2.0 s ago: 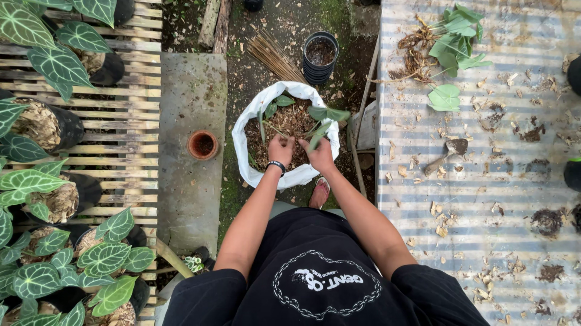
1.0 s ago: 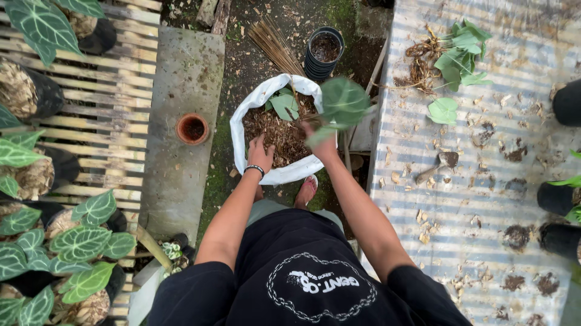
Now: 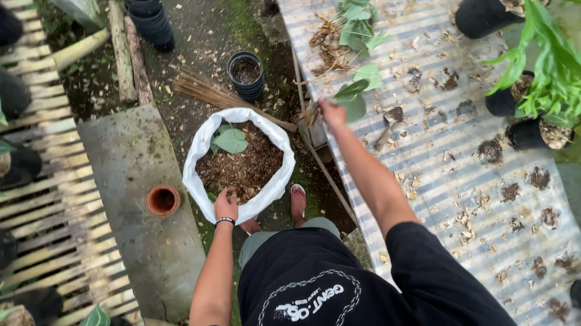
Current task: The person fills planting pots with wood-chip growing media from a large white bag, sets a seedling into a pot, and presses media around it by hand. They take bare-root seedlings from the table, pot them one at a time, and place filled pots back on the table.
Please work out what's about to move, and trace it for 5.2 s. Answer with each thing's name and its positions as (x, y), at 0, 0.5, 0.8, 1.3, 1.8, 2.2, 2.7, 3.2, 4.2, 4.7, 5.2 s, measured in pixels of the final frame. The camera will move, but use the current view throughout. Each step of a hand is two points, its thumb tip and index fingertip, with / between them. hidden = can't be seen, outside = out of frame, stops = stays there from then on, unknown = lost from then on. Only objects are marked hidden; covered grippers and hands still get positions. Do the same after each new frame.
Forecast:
bare-root seedling with dark veined leaves: (340, 100) (351, 89) (270, 140) (206, 178) (219, 192) (217, 173) (219, 183) (231, 164) (236, 163) (237, 166) (239, 170)
bare-root seedling with broad pale leaves and root clump: (347, 41) (347, 41) (347, 41) (347, 41) (343, 46) (356, 36) outside outside stops
bare-root seedling with long stems: (345, 18) (345, 18) (345, 18) (345, 18) (345, 18) (345, 18) (345, 18) (345, 18) (356, 27) outside outside
small-leaved seedling with yellowish roots: (345, 9) (345, 9) (345, 9) (345, 9) (345, 9) (345, 9) (345, 9) (345, 9) (345, 9) (345, 9) (347, 21)
small seedling with bushy brown roots: hidden hidden hidden hidden hidden (334, 54) (334, 54) (344, 75) (343, 66) stops
left hand: (234, 190)/(233, 185) (235, 190)/(233, 185) (255, 164)/(250, 154) (224, 176)/(217, 170) (236, 191)/(231, 189) (237, 176)/(231, 175) (236, 183)/(232, 186) (247, 167)/(243, 167) (251, 168)/(247, 166) (252, 172)/(247, 171) (252, 175)/(247, 175)
right hand: (315, 86)/(321, 95) (336, 90)/(335, 92) (261, 156)/(265, 150) (313, 90)/(307, 87) (328, 23)/(333, 27) (346, 29)/(350, 27) outside (337, 101)/(333, 90) (340, 64)/(352, 44) (337, 9)/outside (323, 49)/(332, 25)

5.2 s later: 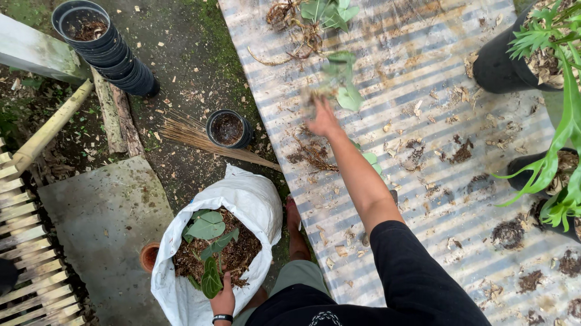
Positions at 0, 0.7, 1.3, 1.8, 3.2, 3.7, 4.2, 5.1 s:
bare-root seedling with dark veined leaves: (214, 263) (228, 243) (313, 137) (316, 101) stops
small-leaved seedling with yellowish roots: (334, 83) (329, 64) stops
small seedling with bushy brown roots: (322, 157) (331, 117) (303, 107) (303, 107) hidden hidden hidden hidden
anthurium with three heart-shaped leaves: hidden hidden hidden hidden outside outside (557, 274) (259, 287)
black plastic pot: hidden hidden hidden hidden outside outside (523, 274) (269, 310)
left hand: (227, 271)/(224, 265) (239, 252)/(236, 245) (301, 143)/(297, 133) (279, 146)/(272, 127) unknown
right hand: (304, 121)/(314, 90) (316, 131)/(314, 121) (321, 234)/(324, 221) (323, 261)/(325, 247) (485, 298)/(482, 292) outside/(579, 237) (512, 277)/(529, 279) (287, 316)/(291, 300)

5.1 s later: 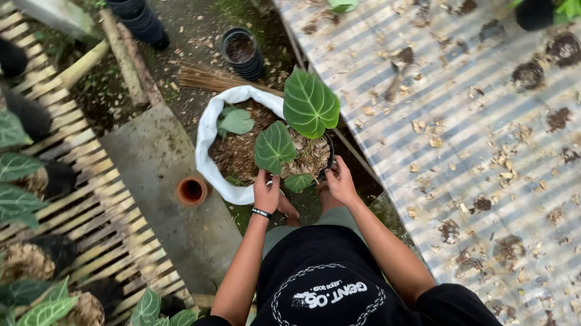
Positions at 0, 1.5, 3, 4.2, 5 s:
anthurium with three heart-shaped leaves: (296, 131) (234, 118) (209, 123) (212, 150) (212, 148)
black plastic pot: (309, 158) (268, 135) (252, 134) (238, 116) (264, 113)
left hand: (278, 172)/(274, 165) (247, 156)/(240, 150) (227, 133)/(221, 131) (232, 160)/(216, 167) (232, 160)/(218, 171)
right hand: (326, 167)/(327, 155) (285, 111)/(263, 128) (268, 112)/(257, 123) (248, 130)/(241, 88) (281, 88)/(271, 102)

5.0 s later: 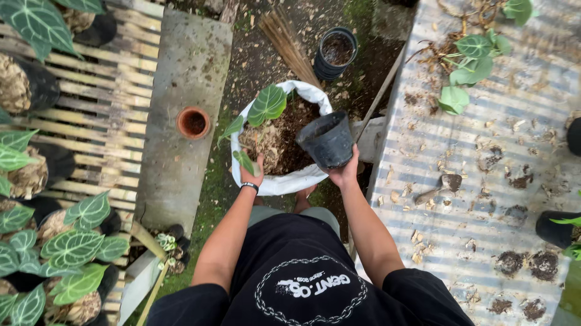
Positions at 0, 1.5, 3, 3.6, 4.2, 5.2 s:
anthurium with three heart-shaped leaves: (259, 127) (284, 124) (300, 117) (301, 121) (318, 128) (319, 132)
black plastic pot: (327, 140) (335, 50) stops
left hand: (264, 147)/(243, 143) (287, 142)/(271, 126) (279, 135)/(271, 128) (292, 131)/(288, 123) (297, 139)/(281, 131) (292, 134)/(289, 130)
right hand: (357, 136)/(336, 131) (293, 132)/(306, 112) (297, 141)/(298, 130) (294, 148)/(295, 131) (308, 139)/(305, 133) (303, 133)/(304, 131)

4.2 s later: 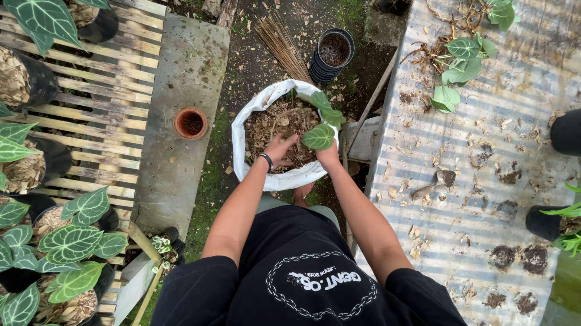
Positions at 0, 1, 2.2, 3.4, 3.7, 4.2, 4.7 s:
left hand: (297, 136)/(281, 129) (292, 131)/(288, 128) (297, 127)/(295, 121) (265, 113)/(265, 114) (302, 131)/(292, 125) (269, 123)/(273, 134) (286, 135)/(286, 137)
right hand: (308, 135)/(305, 130) (304, 128)/(304, 127) (311, 142)/(312, 132) (315, 147)/(316, 139) (313, 148)/(314, 139) (319, 141)/(323, 133) (317, 134)/(318, 125)

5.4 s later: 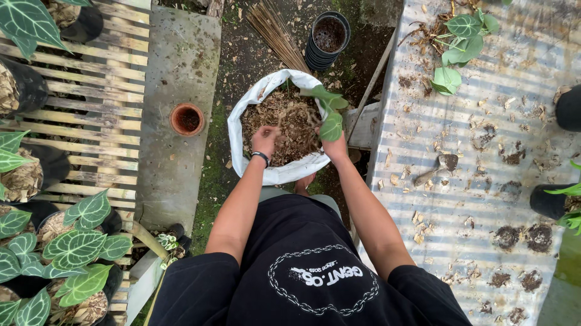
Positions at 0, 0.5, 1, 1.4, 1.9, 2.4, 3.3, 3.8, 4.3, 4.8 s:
anthurium with three heart-shaped leaves: (322, 113) (303, 106) (307, 110) (305, 125) (307, 122) (307, 118) (301, 119) (305, 113) stops
left hand: (280, 127)/(280, 126) (282, 136)/(282, 126) (291, 142)/(290, 137) (297, 147)/(294, 133) (297, 136)/(298, 134) (300, 131)/(301, 128) (298, 128)/(300, 127) stops
right hand: (315, 126)/(317, 124) (311, 141)/(313, 126) (309, 148)/(306, 132) (310, 144)/(311, 137) (307, 143)/(306, 136) (309, 138)/(309, 134) (306, 140)/(307, 131) (314, 137)/(309, 130) (302, 138)/(305, 134) (304, 140)/(304, 130)

